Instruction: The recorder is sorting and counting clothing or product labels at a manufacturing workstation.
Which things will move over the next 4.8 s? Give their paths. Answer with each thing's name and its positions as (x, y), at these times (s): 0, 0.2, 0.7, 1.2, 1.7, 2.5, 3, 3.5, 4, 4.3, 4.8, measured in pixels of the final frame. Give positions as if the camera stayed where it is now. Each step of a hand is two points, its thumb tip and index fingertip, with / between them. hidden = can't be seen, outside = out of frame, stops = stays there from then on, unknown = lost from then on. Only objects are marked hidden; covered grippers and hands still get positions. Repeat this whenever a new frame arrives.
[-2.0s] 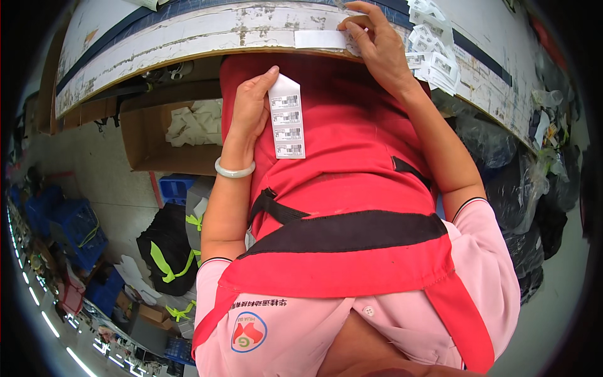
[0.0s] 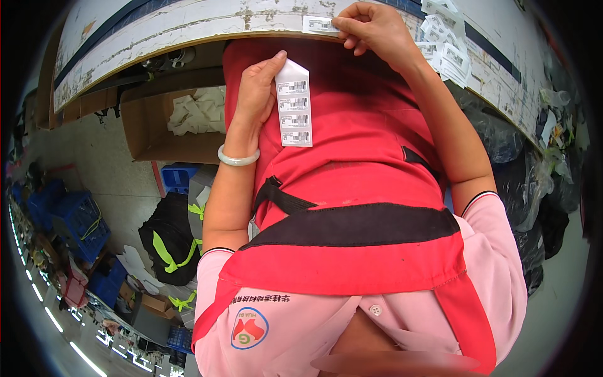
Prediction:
white label backing strip: (294, 104) (293, 104) (294, 102) (286, 103) (296, 94) (300, 108) (299, 105) (300, 106) (298, 105) (302, 100) (305, 96)
white barcode label: (321, 25) (321, 25) (350, 21) (455, 56) hidden hidden hidden hidden hidden hidden hidden
white barcode label: (292, 88) (292, 88) (292, 87) (280, 90) (292, 84) (328, 28) (324, 25) (322, 25) (320, 26) (348, 25) (453, 53)
white barcode label: (293, 105) (293, 104) (294, 104) (285, 108) (297, 101) (296, 98) (297, 99) (298, 99) (296, 99) (300, 97) (304, 92)
white barcode label: (295, 121) (294, 121) (296, 121) (289, 124) (301, 117) (302, 115) (302, 116) (302, 116) (301, 116) (307, 114) (313, 109)
white barcode label: (296, 138) (296, 138) (297, 137) (294, 140) (307, 132) (307, 132) (307, 133) (306, 133) (305, 133) (313, 130) (322, 125)
left hand: (280, 55)/(292, 65) (280, 54)/(292, 64) (276, 55)/(292, 62) (257, 57)/(276, 59) (266, 58)/(281, 47) (283, 57)/(303, 76) (290, 60)/(305, 76) (292, 62)/(305, 77) (290, 62)/(304, 76) (292, 76)/(301, 67) (293, 83)/(299, 70)
right hand: (339, 21)/(341, 26) (338, 19)/(340, 26) (369, 21)/(366, 25) (448, 55)/(460, 52) (307, 94)/(310, 98) (344, 25)/(341, 27) (338, 21)/(338, 23) (336, 20)/(337, 23) (331, 21)/(334, 26) (368, 22)/(364, 25) (449, 52)/(458, 49)

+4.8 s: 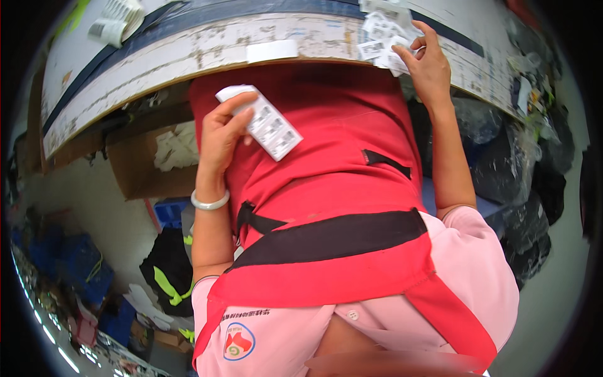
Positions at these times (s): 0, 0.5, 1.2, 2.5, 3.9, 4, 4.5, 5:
white label backing strip: (264, 121) (262, 116) (263, 118) (264, 119) (253, 96) (254, 97) (257, 112) (257, 110)
white barcode label: (263, 117) (261, 107) (276, 49) (266, 51) hidden hidden hidden hidden
white barcode label: (273, 131) (275, 120) (272, 130) (273, 130) (268, 103) (266, 107) (274, 65) (269, 51)
white barcode label: (285, 144) (282, 133) (281, 143) (281, 143) (279, 118) (277, 122) (273, 133) (271, 132)
left hand: (250, 111)/(255, 96) (265, 116)/(266, 104) (246, 95)/(264, 104) (248, 95)/(265, 103) (264, 108)/(269, 97) (268, 114)/(270, 101) (245, 99)/(265, 107) (251, 100)/(266, 106)
right hand: (399, 46)/(407, 40) (279, 103)/(280, 107) (285, 41)/(287, 42) (277, 41)/(281, 46) (286, 108)/(289, 112) (283, 106)/(286, 110) (287, 56)/(288, 61) (281, 42)/(282, 44)

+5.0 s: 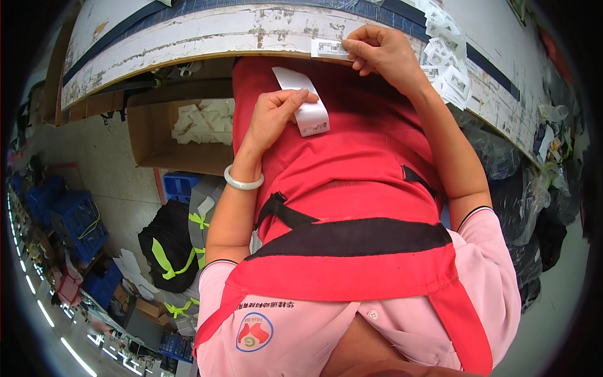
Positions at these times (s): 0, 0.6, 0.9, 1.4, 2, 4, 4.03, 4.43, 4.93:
white barcode label: (332, 48) (329, 48) (328, 49) (342, 47) (457, 80) hidden hidden hidden hidden
white barcode label: (315, 128) (315, 129) (315, 128) (319, 125) (323, 118) (371, 24) (368, 24) (364, 25) (362, 26)
left hand: (303, 92)/(314, 102) (303, 92)/(314, 101) (303, 92)/(313, 101) (307, 96)/(315, 96) (311, 104)/(315, 91) (305, 88)/(320, 104) (305, 88)/(320, 104) unknown
right hand: (346, 42)/(345, 45) (344, 43)/(345, 49) (342, 43)/(344, 48) (364, 46)/(361, 48) (450, 78)/(459, 74) (377, 44)/(383, 26) (383, 46)/(390, 29) (370, 49)/(374, 29) (374, 48)/(377, 25)

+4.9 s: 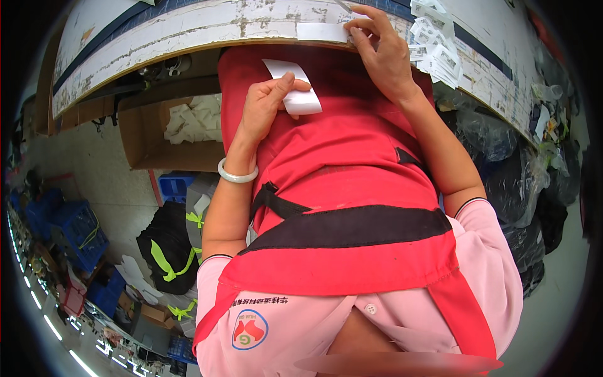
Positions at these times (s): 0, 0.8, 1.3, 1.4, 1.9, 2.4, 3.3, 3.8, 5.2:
white label backing strip: (296, 89) (296, 88) (297, 86) (296, 87) (295, 88) (266, 88) (222, 92) hidden hidden
white barcode label: (345, 8) (319, 32) (318, 32) (317, 32) (315, 32) (313, 34) (438, 65) (436, 57) hidden
pile of white barcode labels: (436, 53) (436, 53) (436, 53) (436, 53) (436, 53) (436, 53) (436, 53) (436, 53) (452, 57)
right hand: (359, 29)/(359, 6) (337, 28)/(336, 30) (334, 28)/(334, 29) (333, 27)/(333, 30) (335, 27)/(336, 33) (330, 27)/(334, 34) (442, 65)/(444, 69) (440, 69)/(452, 60) (451, 15)/(457, 15)

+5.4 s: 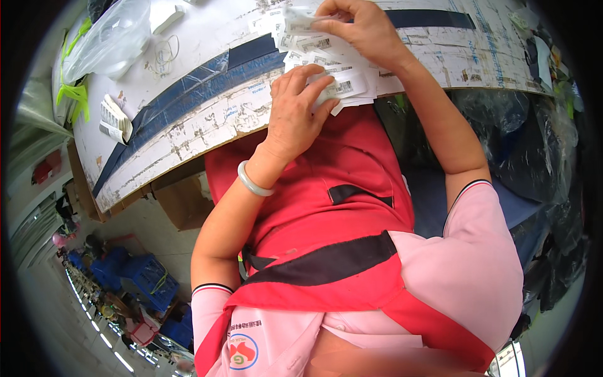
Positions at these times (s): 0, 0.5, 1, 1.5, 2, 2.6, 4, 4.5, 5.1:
pile of white barcode labels: (334, 75) (331, 80) (334, 82) (320, 70) (296, 80) (315, 63) (323, 65) (319, 65) (317, 66)
left hand: (332, 102)/(330, 82) (327, 104)/(313, 66) (333, 102)/(321, 61) (323, 91)/(296, 40) (295, 90)/(288, 60) (316, 74)/(309, 51) (318, 84)/(313, 66) stops
right hand: (323, 27)/(322, 22) (346, 76)/(350, 71) (347, 77)/(349, 50) (338, 76)/(335, 58) (313, 82)/(306, 65) (342, 67)/(316, 42) (301, 23)/(308, 14) (338, 41)/(334, 30) (320, 49)/(314, 31)

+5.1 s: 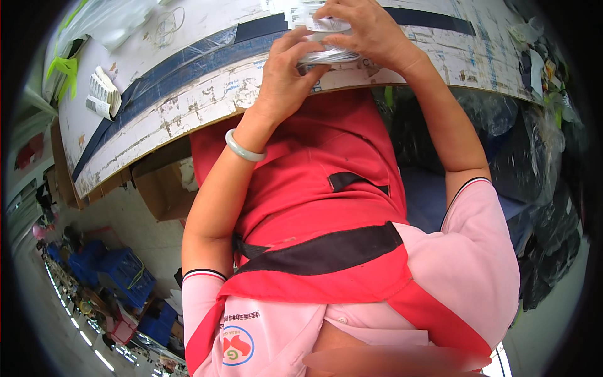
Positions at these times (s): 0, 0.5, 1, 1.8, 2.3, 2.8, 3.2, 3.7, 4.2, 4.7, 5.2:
pile of white barcode labels: (327, 48) (331, 51) (325, 48) (300, 67) (299, 60) (305, 58) (306, 56) (303, 61) (316, 52) (318, 57) (308, 72)
left hand: (325, 69)/(322, 50) (324, 71)/(322, 52) (323, 67)/(312, 24) (296, 78)/(291, 41) (305, 74)/(292, 29) (308, 69)/(306, 41) (303, 71)/(303, 44) (311, 75)/(301, 36) (307, 68)/(303, 39) (315, 75)/(308, 41) (308, 85)/(304, 42)
right hand: (331, 33)/(326, 16) (338, 38)/(337, 26) (340, 37)/(338, 21) (310, 77)/(297, 48) (316, 76)/(297, 52) (323, 63)/(323, 57) (330, 64)/(329, 56) (312, 66)/(307, 54) (352, 63)/(354, 58) (346, 54)/(353, 36) (342, 44)/(326, 31)

